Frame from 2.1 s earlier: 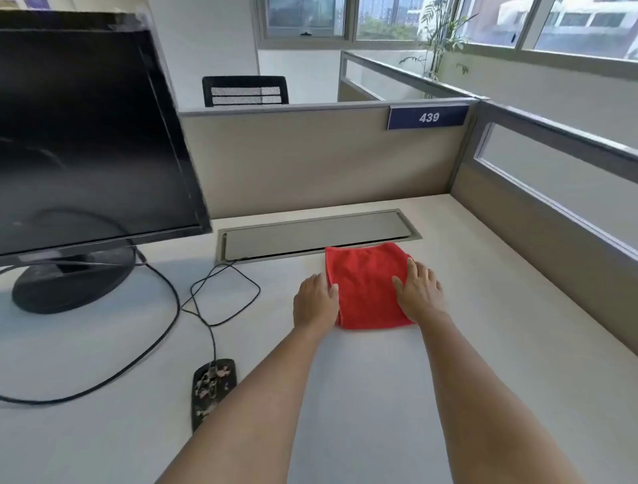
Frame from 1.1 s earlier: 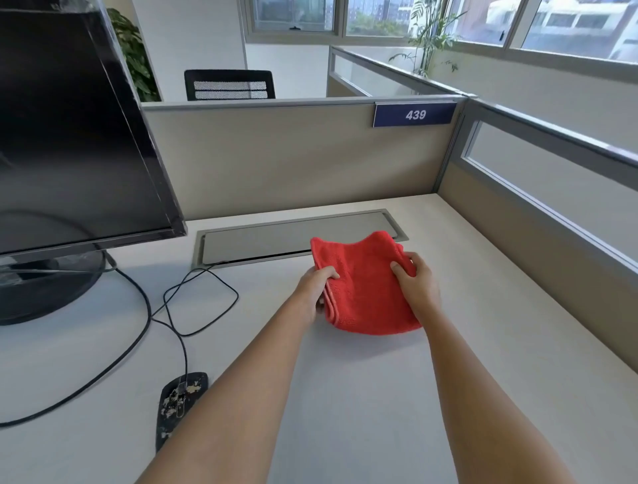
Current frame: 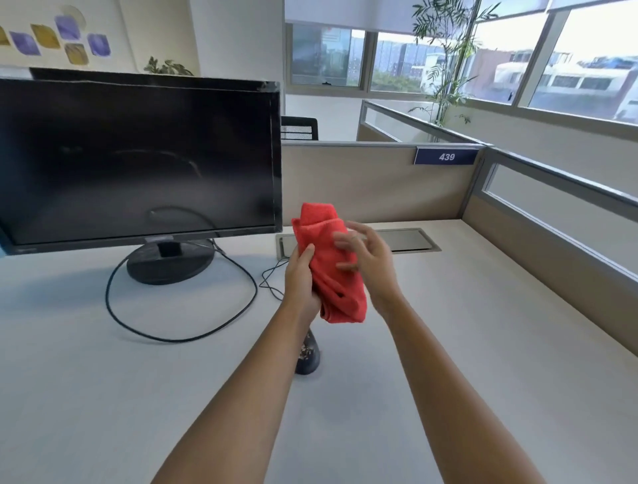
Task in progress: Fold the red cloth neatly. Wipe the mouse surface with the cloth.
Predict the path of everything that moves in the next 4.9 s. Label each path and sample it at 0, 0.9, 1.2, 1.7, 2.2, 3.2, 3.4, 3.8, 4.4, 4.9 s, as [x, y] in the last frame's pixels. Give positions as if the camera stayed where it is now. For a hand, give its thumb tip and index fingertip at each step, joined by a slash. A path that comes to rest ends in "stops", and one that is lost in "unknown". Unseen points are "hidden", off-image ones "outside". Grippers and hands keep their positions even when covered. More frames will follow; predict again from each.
red cloth: [330, 264] [371, 315] [365, 340] [355, 345] [345, 343] [350, 347] [352, 350] [346, 355] [357, 359] [342, 347]
left hand: [316, 246]/[322, 235] [306, 338]/[283, 306] [322, 379]/[284, 320] [318, 378]/[283, 318] stops
right hand: [350, 234]/[344, 226] [365, 284]/[359, 264] [346, 311]/[333, 297] [325, 316]/[312, 306] [309, 315]/[299, 309] [316, 318]/[303, 313] [316, 327]/[305, 323] [316, 326]/[305, 324] [323, 336]/[310, 332] [310, 319]/[296, 318]

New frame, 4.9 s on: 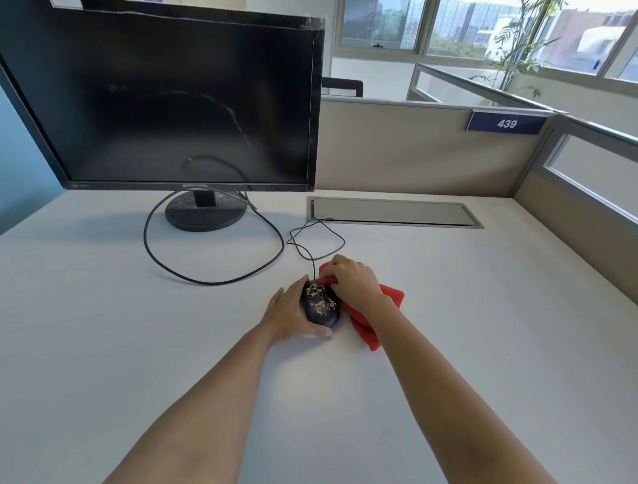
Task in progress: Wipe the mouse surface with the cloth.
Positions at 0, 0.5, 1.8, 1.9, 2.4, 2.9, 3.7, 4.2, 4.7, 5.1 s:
red cloth: [362, 309] [361, 309] [381, 334] [382, 334] [379, 334] [372, 335] [366, 341] [360, 325] [362, 331] [361, 339]
right hand: [332, 278]/[319, 276] [334, 279]/[319, 278] [347, 304]/[333, 302] [351, 299]/[335, 295] [354, 297]/[338, 289] [345, 298]/[328, 295] [337, 302]/[320, 297] [311, 303]/[302, 298] [321, 299]/[311, 297] [342, 298]/[324, 291]

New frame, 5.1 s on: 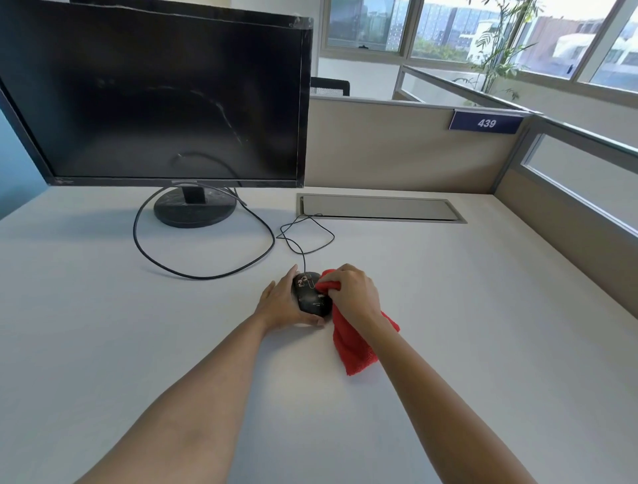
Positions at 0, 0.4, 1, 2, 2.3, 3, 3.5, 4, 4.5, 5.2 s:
red cloth: [352, 327] [350, 320] [350, 316] [351, 318] [342, 299] [342, 307] [344, 305] [355, 307] [355, 296] [360, 303]
right hand: [332, 289]/[316, 283] [336, 284]/[317, 279] [312, 299]/[299, 298] [310, 296]/[296, 295] [297, 279]/[294, 279] [313, 269]/[305, 272] [327, 260]/[319, 257] [318, 271]/[314, 272] [318, 269]/[312, 270] [322, 278]/[313, 280]

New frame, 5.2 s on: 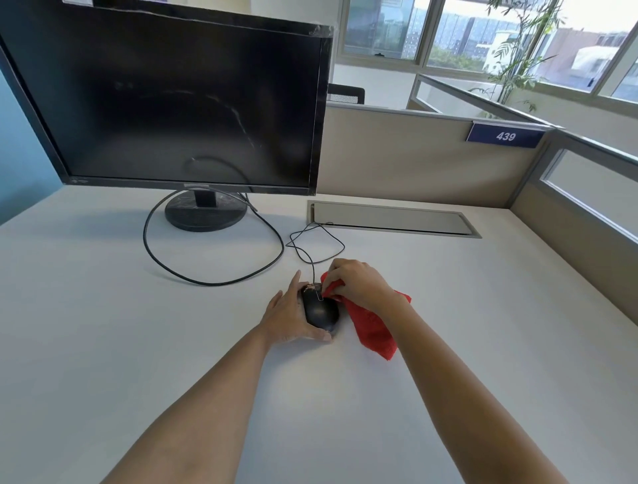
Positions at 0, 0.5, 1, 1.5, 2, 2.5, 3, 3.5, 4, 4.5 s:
red cloth: [369, 318] [366, 328] [354, 324] [370, 323] [359, 319] [349, 310] [354, 313] [351, 324] [351, 317] [347, 305]
right hand: [331, 290]/[322, 292] [332, 294]/[324, 292] [325, 286]/[317, 285] [334, 291]/[327, 291] [333, 282]/[324, 279] [331, 274]/[319, 275] [326, 275]/[322, 276] [317, 280]/[313, 284] [318, 276]/[312, 271] [330, 266]/[319, 261]

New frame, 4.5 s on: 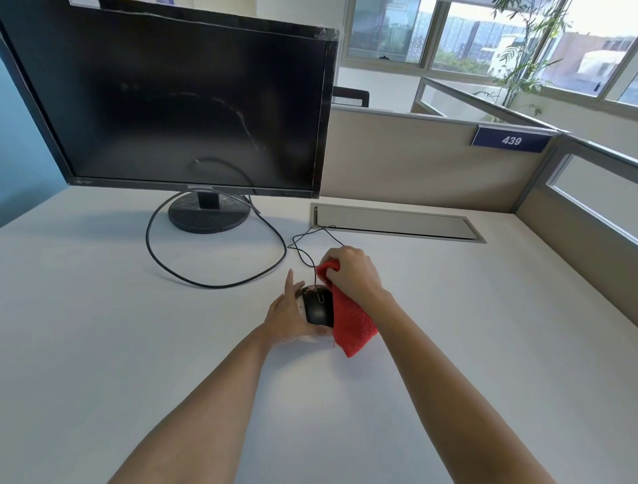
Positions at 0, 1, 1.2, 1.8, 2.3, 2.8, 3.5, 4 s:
red cloth: [349, 310] [362, 292] [367, 296] [353, 311] [362, 311] [365, 315] [362, 314] [353, 313]
left hand: [338, 334]/[292, 269] [334, 324]/[312, 278] [336, 323]/[317, 277] [334, 324]/[327, 274] [334, 322]/[311, 272] [334, 323]/[312, 272] [334, 324]/[311, 271] [333, 324]/[321, 273]
right hand: [333, 270]/[321, 265] [347, 256]/[339, 250] [346, 260]/[337, 255] [322, 283]/[313, 285] [345, 276]/[331, 278] [337, 276]/[331, 275] [333, 279]/[326, 280] [314, 282]/[308, 285]

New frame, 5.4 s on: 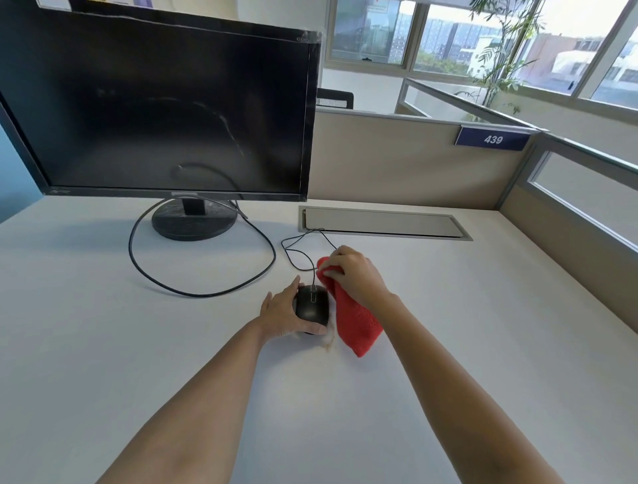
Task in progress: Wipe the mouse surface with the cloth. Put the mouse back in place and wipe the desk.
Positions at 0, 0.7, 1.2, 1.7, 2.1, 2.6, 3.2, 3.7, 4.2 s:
red cloth: [352, 311] [347, 321] [365, 338] [365, 288] [365, 278] [333, 271] [277, 280] [260, 283] [231, 279]
black wired mouse: [312, 307] [312, 308] [312, 309] [314, 309] [296, 302] [242, 301] [167, 323] [149, 330] [149, 330]
left hand: [327, 328]/[299, 275] [326, 328]/[299, 274] [327, 328]/[299, 275] [325, 338]/[307, 278] [309, 330]/[290, 269] [259, 331]/[247, 269] [188, 355]/[188, 287] [195, 325]/[180, 273] [206, 253]/[248, 259]
right hand: [328, 269]/[320, 267] [325, 281]/[316, 282] [330, 307]/[319, 303] [369, 251]/[367, 244] [373, 245]/[371, 240] [342, 236]/[341, 231] [285, 244]/[286, 239] [273, 245]/[273, 243] [246, 254]/[268, 246]

